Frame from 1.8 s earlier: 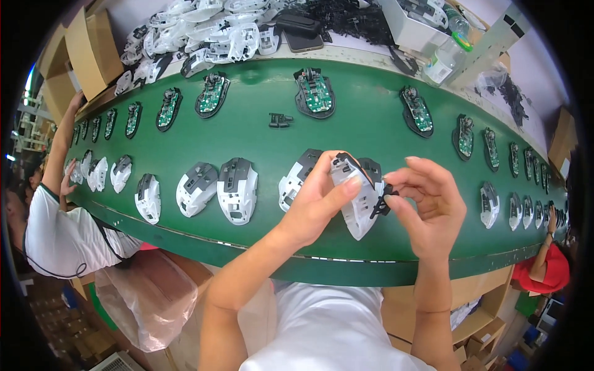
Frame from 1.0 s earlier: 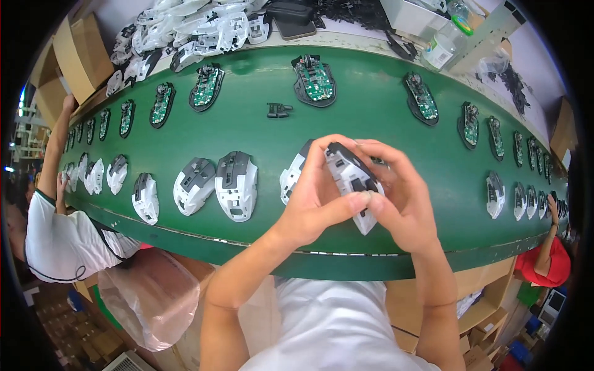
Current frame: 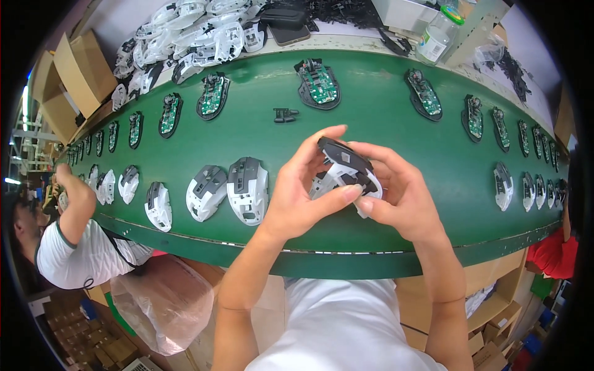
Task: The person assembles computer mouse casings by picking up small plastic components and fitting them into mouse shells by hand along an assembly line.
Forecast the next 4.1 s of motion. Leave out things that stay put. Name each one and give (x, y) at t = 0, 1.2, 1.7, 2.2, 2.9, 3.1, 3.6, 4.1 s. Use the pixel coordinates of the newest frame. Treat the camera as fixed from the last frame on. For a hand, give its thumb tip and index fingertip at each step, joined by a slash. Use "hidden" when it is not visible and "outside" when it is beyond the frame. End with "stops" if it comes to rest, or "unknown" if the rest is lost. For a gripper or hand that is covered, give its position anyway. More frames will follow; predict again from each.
white and black mouse shell: (351, 173) (340, 175) (334, 177) (327, 177) (454, 181) (450, 186) stops
white and black mouse shell: (321, 183) (321, 183) (321, 183) (321, 183) (321, 183) (315, 176) (273, 160) (231, 147)
black plastic side-button piece: (357, 181) (346, 178) (343, 179) (338, 179) hidden hidden hidden hidden
left hand: (355, 191)/(340, 128) (332, 188)/(330, 120) (330, 185)/(322, 119) (324, 186)/(316, 117) (318, 178)/(320, 142) (322, 184)/(328, 163) (276, 153)/(282, 113) (204, 126)/(237, 117)
right hand: (359, 202)/(352, 145) (347, 190)/(339, 141) (348, 200)/(335, 145) (344, 201)/(332, 146) (448, 193)/(473, 167) (386, 197)/(412, 151) (307, 174)/(301, 122) (300, 117)/(300, 105)

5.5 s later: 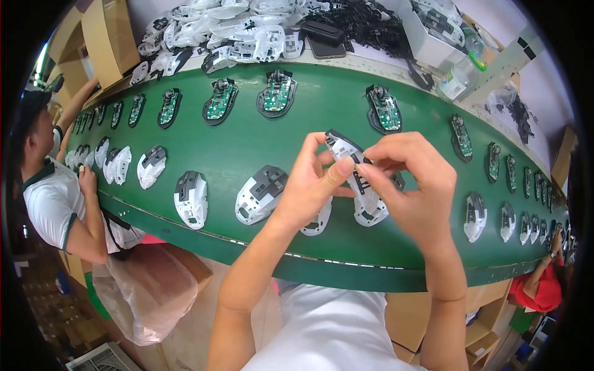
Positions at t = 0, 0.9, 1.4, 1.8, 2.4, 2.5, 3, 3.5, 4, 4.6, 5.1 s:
white and black mouse shell: (354, 170) (338, 169) (334, 172) (329, 173) (324, 180) (322, 179) (322, 184) (315, 178) (312, 162) (310, 173) (303, 177)
black plastic side-button piece: (361, 173) (352, 166) (352, 162) (348, 161) (343, 160) (341, 159) (336, 161) (331, 163) (320, 167) (318, 181) (307, 186)
left hand: (348, 155)/(339, 135) (347, 159)/(338, 134) (343, 159)/(332, 137) (338, 156)/(328, 139) (335, 164)/(326, 142) (334, 162)/(325, 141) (337, 167)/(327, 148) (327, 172)/(319, 137) (314, 180)/(301, 129) (311, 193)/(310, 132) (307, 204)/(308, 130)
right hand: (367, 164)/(373, 153) (364, 151)/(363, 143) (361, 146)/(357, 135) (360, 143)/(353, 133) (359, 159)/(350, 161) (360, 158)/(350, 159) (363, 163)/(357, 167) (351, 151)/(342, 132) (332, 180)/(322, 137) (328, 199)/(313, 147) (323, 203)/(306, 150)

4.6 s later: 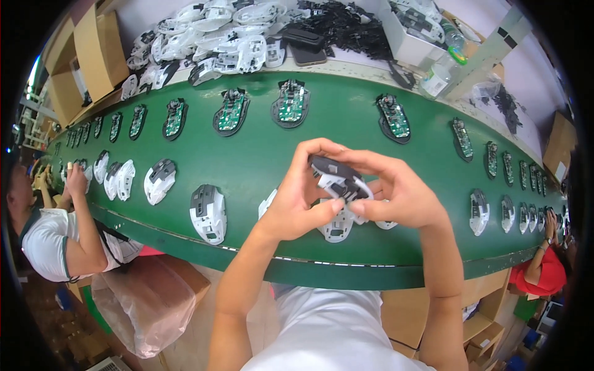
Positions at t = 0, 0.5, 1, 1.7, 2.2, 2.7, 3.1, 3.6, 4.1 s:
white and black mouse shell: (341, 183) (334, 187) (296, 170) (302, 156) (298, 187) (321, 191) (314, 195) (316, 192) (304, 175)
black plastic side-button piece: (348, 190) (338, 196) (307, 170) (316, 170) (322, 169) hidden hidden hidden hidden
small black plastic insert: hidden hidden hidden hidden (364, 69) (352, 174) (321, 196) (322, 185) (312, 172)
left hand: (340, 202)/(334, 143) (338, 212)/(332, 141) (307, 186)/(301, 125) (303, 166)/(302, 134) (303, 165)/(313, 147) (316, 161)/(330, 151) (313, 161)/(331, 150) (314, 201)/(326, 144) (306, 189)/(302, 130)
right hand: (356, 206)/(336, 157) (351, 210)/(330, 160) (357, 98)/(351, 90) (361, 42)/(359, 35) (370, 69)/(368, 60) (372, 179)/(364, 173) (338, 195)/(327, 187) (336, 187)/(332, 177) (326, 190)/(326, 142)

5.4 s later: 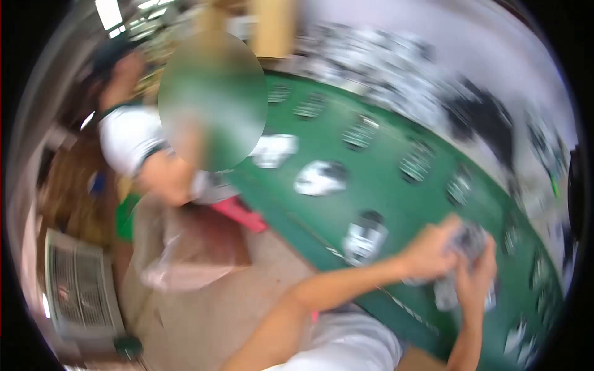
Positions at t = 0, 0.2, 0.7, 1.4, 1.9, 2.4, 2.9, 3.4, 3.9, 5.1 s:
white and black mouse shell: (467, 241) (475, 252) (475, 256) (500, 316) (518, 326) (518, 326) (509, 318) (492, 289) (491, 281) (496, 271)
white and black mouse shell: (482, 292) (482, 292) (482, 292) (482, 292) (482, 292) (439, 267) (418, 259) (439, 258) (438, 270) (427, 272)
small black plastic insert: hidden hidden hidden hidden hidden hidden hidden (483, 285) (485, 274) (479, 268)
left hand: (452, 255)/(459, 228) (465, 262)/(472, 231) (470, 265)/(481, 235) (456, 308)/(474, 280) (455, 305)/(472, 292) (465, 284)/(470, 242) (457, 293)/(476, 239) (467, 290)/(478, 234) (463, 295)/(484, 247) (456, 291)/(479, 248)
right hand: (461, 252)/(473, 229) (469, 255)/(486, 239) (479, 272)/(490, 246) (498, 324)/(514, 302) (498, 305)/(516, 298) (474, 292)/(497, 262) (498, 318)/(517, 310) (489, 297)/(490, 266) (483, 278)/(490, 262) (480, 272)/(489, 247)

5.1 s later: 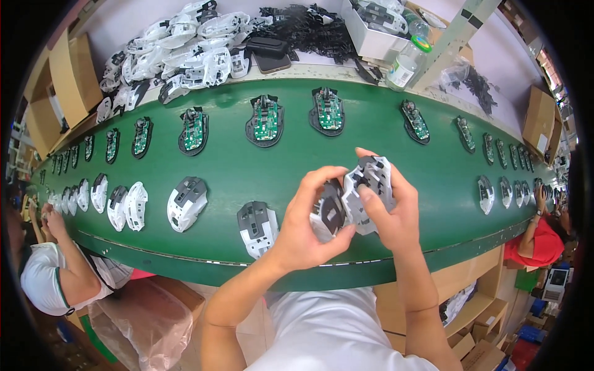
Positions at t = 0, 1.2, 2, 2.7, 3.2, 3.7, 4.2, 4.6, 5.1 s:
white and black mouse shell: (368, 194) (418, 197) (458, 197) (455, 205) stops
white and black mouse shell: (328, 211) (314, 210) (298, 201) (314, 212) (307, 194) (298, 173) (309, 181) (305, 183) (303, 183)
small black plastic insert: hidden hidden hidden (296, 43) (313, 52) (294, 179) (285, 188) (280, 189) (273, 187)
left hand: (351, 227)/(342, 170) (337, 228)/(322, 166) (323, 220)/(308, 160) (285, 186)/(306, 165) (270, 168)/(280, 145) (269, 156)/(261, 143) (274, 181)/(278, 145) (275, 206)/(278, 144) (269, 205)/(278, 147)
right hand: (367, 190)/(362, 157) (434, 184)/(395, 181) (452, 201)/(465, 185) (294, 48)/(296, 44) (312, 51)/(316, 54) (312, 182)/(306, 170) (307, 184)/(288, 174) (302, 185)/(285, 173) (294, 186)/(284, 178)

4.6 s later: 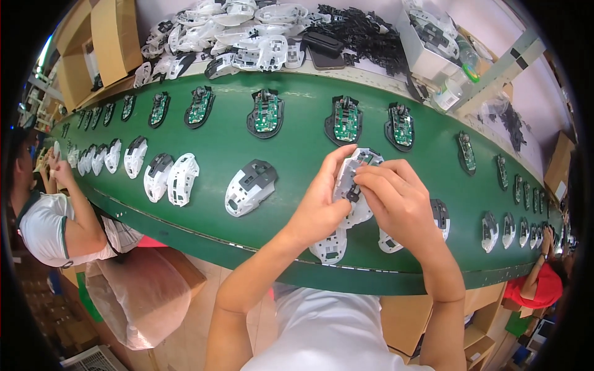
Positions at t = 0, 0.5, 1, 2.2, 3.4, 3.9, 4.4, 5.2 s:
white and black mouse shell: (356, 187) (353, 186) (353, 184) (341, 176) (396, 173) (405, 174) (399, 175) (393, 189)
small black plastic insert: (354, 190) (348, 187) (345, 184) (340, 173) hidden hidden hidden (391, 190)
left hand: (344, 205)/(355, 146) (340, 204)/(355, 149) (339, 202)/(352, 151) (327, 197)/(334, 146) (390, 195)/(398, 165) (408, 183)/(407, 153) (398, 186)/(399, 150) (383, 207)/(390, 157)
right hand: (373, 190)/(365, 176) (365, 189)/(362, 180) (365, 185)/(365, 181) (354, 179)/(357, 169) (404, 184)/(408, 176) (405, 181)/(412, 174) (403, 182)/(411, 175) (407, 190)/(417, 190)

